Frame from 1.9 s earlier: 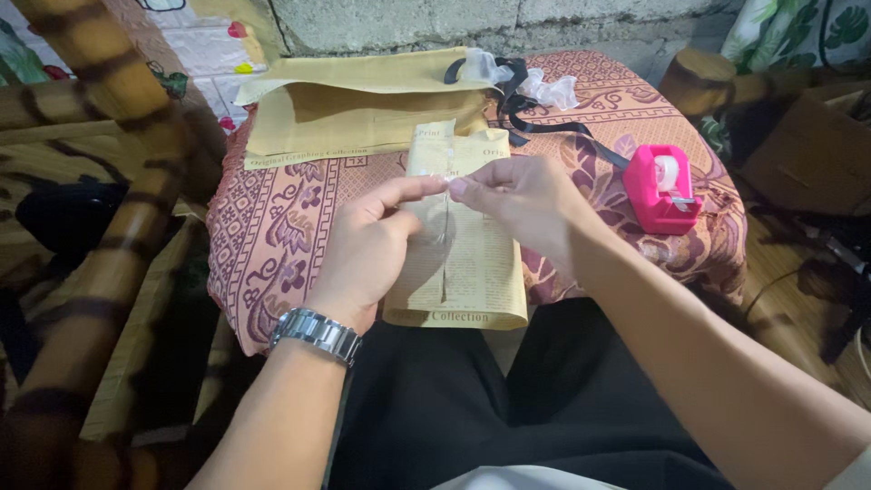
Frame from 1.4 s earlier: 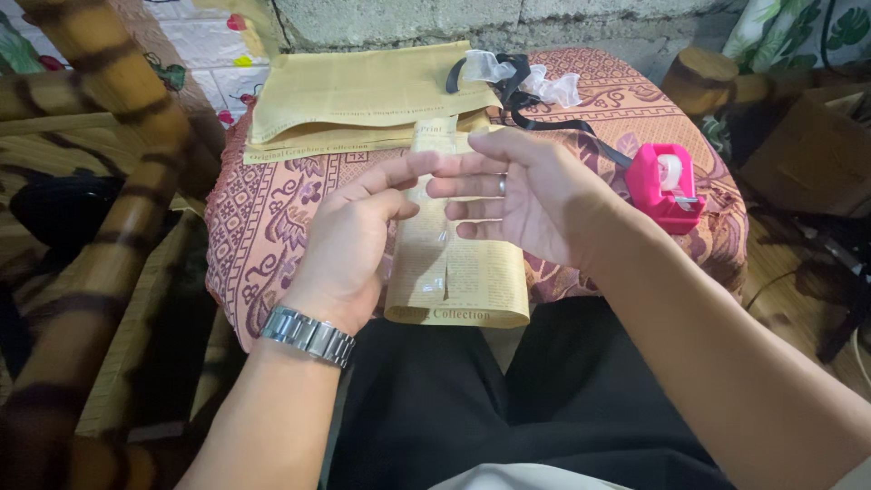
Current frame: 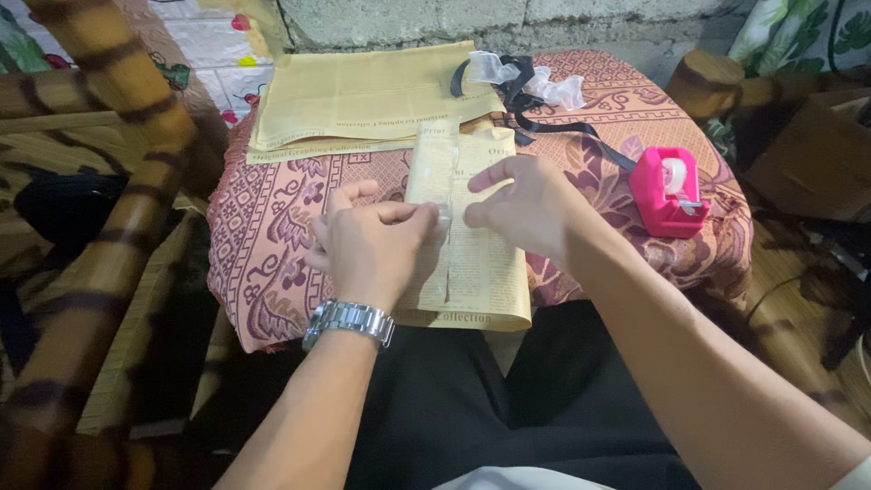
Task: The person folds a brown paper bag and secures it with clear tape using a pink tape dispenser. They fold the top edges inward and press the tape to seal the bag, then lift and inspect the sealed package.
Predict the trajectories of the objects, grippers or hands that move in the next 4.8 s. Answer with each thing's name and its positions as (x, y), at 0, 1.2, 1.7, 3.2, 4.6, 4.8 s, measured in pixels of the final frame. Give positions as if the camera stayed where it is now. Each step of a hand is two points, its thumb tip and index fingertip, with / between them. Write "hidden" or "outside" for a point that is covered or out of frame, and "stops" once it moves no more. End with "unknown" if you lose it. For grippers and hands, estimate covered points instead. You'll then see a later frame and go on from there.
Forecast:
brown printed paper package: (465, 231) (461, 230) (473, 232) (480, 198) (440, 95) (442, 98)
left hand: (438, 213)/(420, 214) (443, 223)/(388, 196) (450, 226)/(396, 184) (401, 263)/(432, 195) (416, 70)/outside (428, 26)/outside
right hand: (467, 220)/(474, 192) (471, 211)/(503, 174) (474, 218)/(537, 160) (459, 265)/(456, 254) (498, 58)/outside (493, 31)/outside

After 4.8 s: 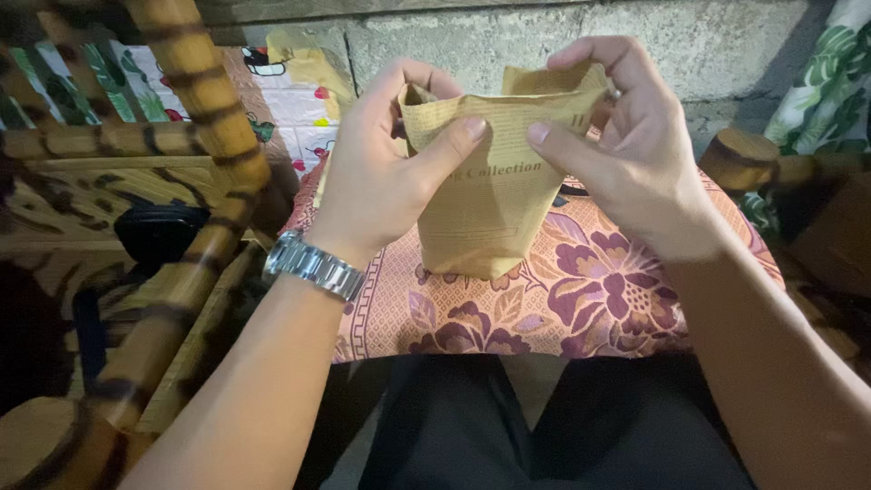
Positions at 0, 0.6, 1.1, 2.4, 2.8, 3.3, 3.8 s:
brown printed paper package: (490, 180) (477, 180) (474, 172) (476, 177) (482, 170) stops
left hand: (482, 129)/(459, 100) (462, 130)/(408, 74) (448, 130)/(402, 100) (477, 95)/(472, 105) (443, 103)/(402, 65) (441, 110)/(407, 77) (429, 120)/(413, 108)
right hand: (531, 132)/(552, 57) (553, 128)/(545, 73) (561, 125)/(575, 82) (554, 91)/(544, 59) (534, 66)/(551, 78) (584, 107)/(584, 81) (545, 105)/(543, 80)

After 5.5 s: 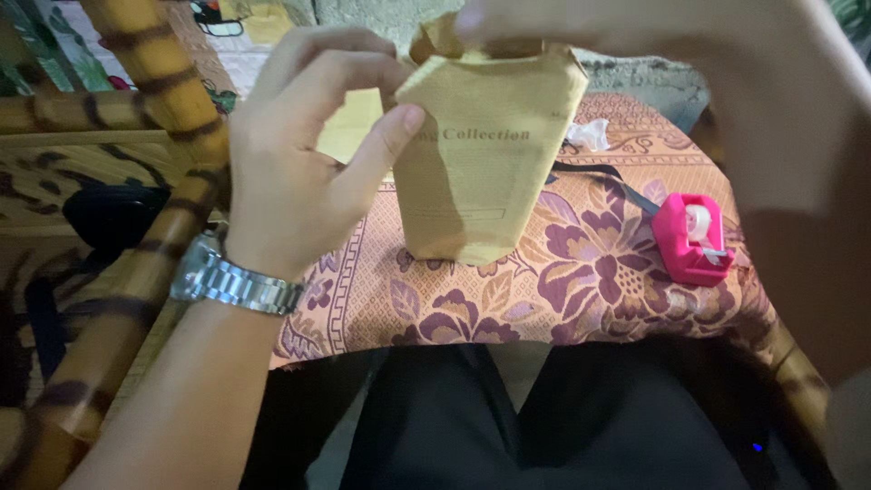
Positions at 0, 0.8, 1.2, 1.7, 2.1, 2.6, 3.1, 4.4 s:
left hand: (405, 114)/(388, 89) (416, 123)/(383, 83) (410, 112)/(376, 86) (417, 115)/(385, 99) (420, 101)/(385, 106) (426, 80)/(404, 88) (402, 35)/(407, 40) (454, 33)/(451, 20)
right hand: (496, 35)/(524, 24) (445, 31)/(427, 38) (564, 86)/(549, 64) (545, 110)/(552, 90) (556, 88)/(565, 87) (554, 73)/(554, 83) (552, 98)/(556, 82) (537, 134)/(561, 51)

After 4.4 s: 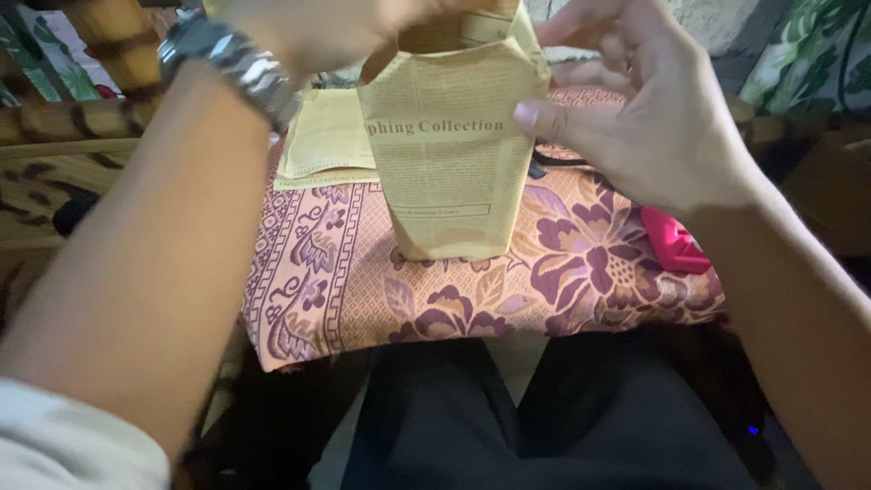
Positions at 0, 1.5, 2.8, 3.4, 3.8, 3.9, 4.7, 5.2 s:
brown printed paper package: (452, 142) (458, 223) (480, 222) stops
pink tape dispenser: (674, 240) (674, 240) (708, 240) (706, 242) (704, 244) (702, 244) (715, 230) (708, 220)
piece of clear tape: hidden hidden hidden hidden hidden hidden (722, 188) (534, 150)
left hand: (432, 19)/(430, 6) (488, 265)/(474, 245) (707, 222)/(719, 210) (712, 216)/(712, 206) (711, 221)/(707, 204) (711, 223)/(707, 204) (727, 188)/(705, 193) (537, 147)/(530, 153)
right hand: (519, 119)/(540, 33) (814, 183)/(785, 188) (738, 243)/(722, 255) (721, 257)/(705, 279) (709, 263)/(700, 276) (705, 264)/(698, 273) (722, 253)/(699, 262) (601, 200)/(578, 218)

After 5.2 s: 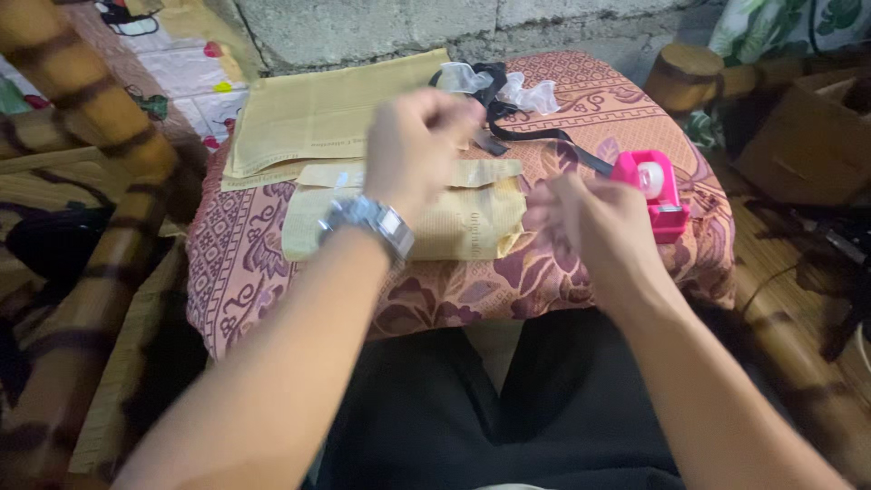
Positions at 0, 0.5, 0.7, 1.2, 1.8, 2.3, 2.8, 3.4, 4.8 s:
pink tape dispenser: (651, 193) (651, 193) (651, 193) (651, 193) (651, 193) (651, 193) (651, 193) (663, 207) (660, 214)
piece of clear tape: (478, 125) (501, 175) (508, 184) (504, 188) hidden hidden hidden hidden hidden
left hand: (480, 122)/(475, 129) (502, 164)/(495, 167) (508, 179)/(502, 173) (506, 183)/(500, 172) (498, 196)/(498, 188) (510, 201)/(502, 187) (511, 191)/(509, 158) (644, 170)/(671, 168) (684, 177)/(674, 180)
right hand: (549, 174)/(530, 194) (515, 183)/(517, 193) (521, 184)/(515, 192) (518, 184)/(512, 191) (520, 183)/(513, 187) (526, 186)/(512, 190) (573, 183)/(554, 192) (691, 197)/(696, 214) (697, 214)/(680, 226)

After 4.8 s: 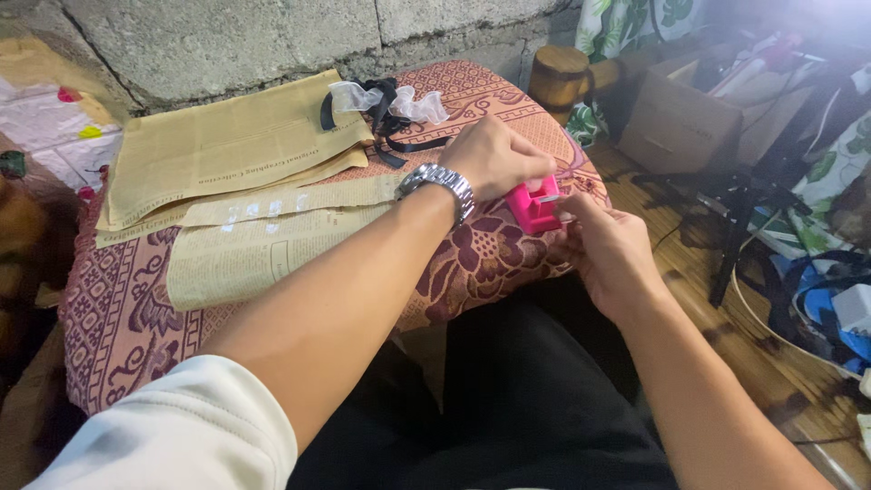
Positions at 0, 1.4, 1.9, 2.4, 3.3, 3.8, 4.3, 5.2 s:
brown printed paper package: (288, 242) (288, 242) (288, 242) (283, 246) (281, 248) (284, 248) (293, 244) (314, 257)
pink tape dispenser: (535, 203) (537, 196) (529, 184) stops
piece of clear tape: (558, 204) (550, 216) (512, 198) (395, 199) (390, 209) (392, 206) hidden hidden
left hand: (549, 167)/(545, 170) (543, 170)/(544, 159) (507, 184)/(495, 198) (382, 222)/(381, 197) (393, 233)/(386, 235) (399, 229)/(389, 218) (228, 239)/(230, 218) (224, 296)/(190, 264)
right hand: (568, 198)/(558, 210) (560, 220)/(549, 229) (508, 210)/(501, 222) (429, 173)/(419, 185) (424, 178)/(408, 187) (423, 175)/(412, 186) (454, 190)/(447, 201) (353, 211)/(347, 221)

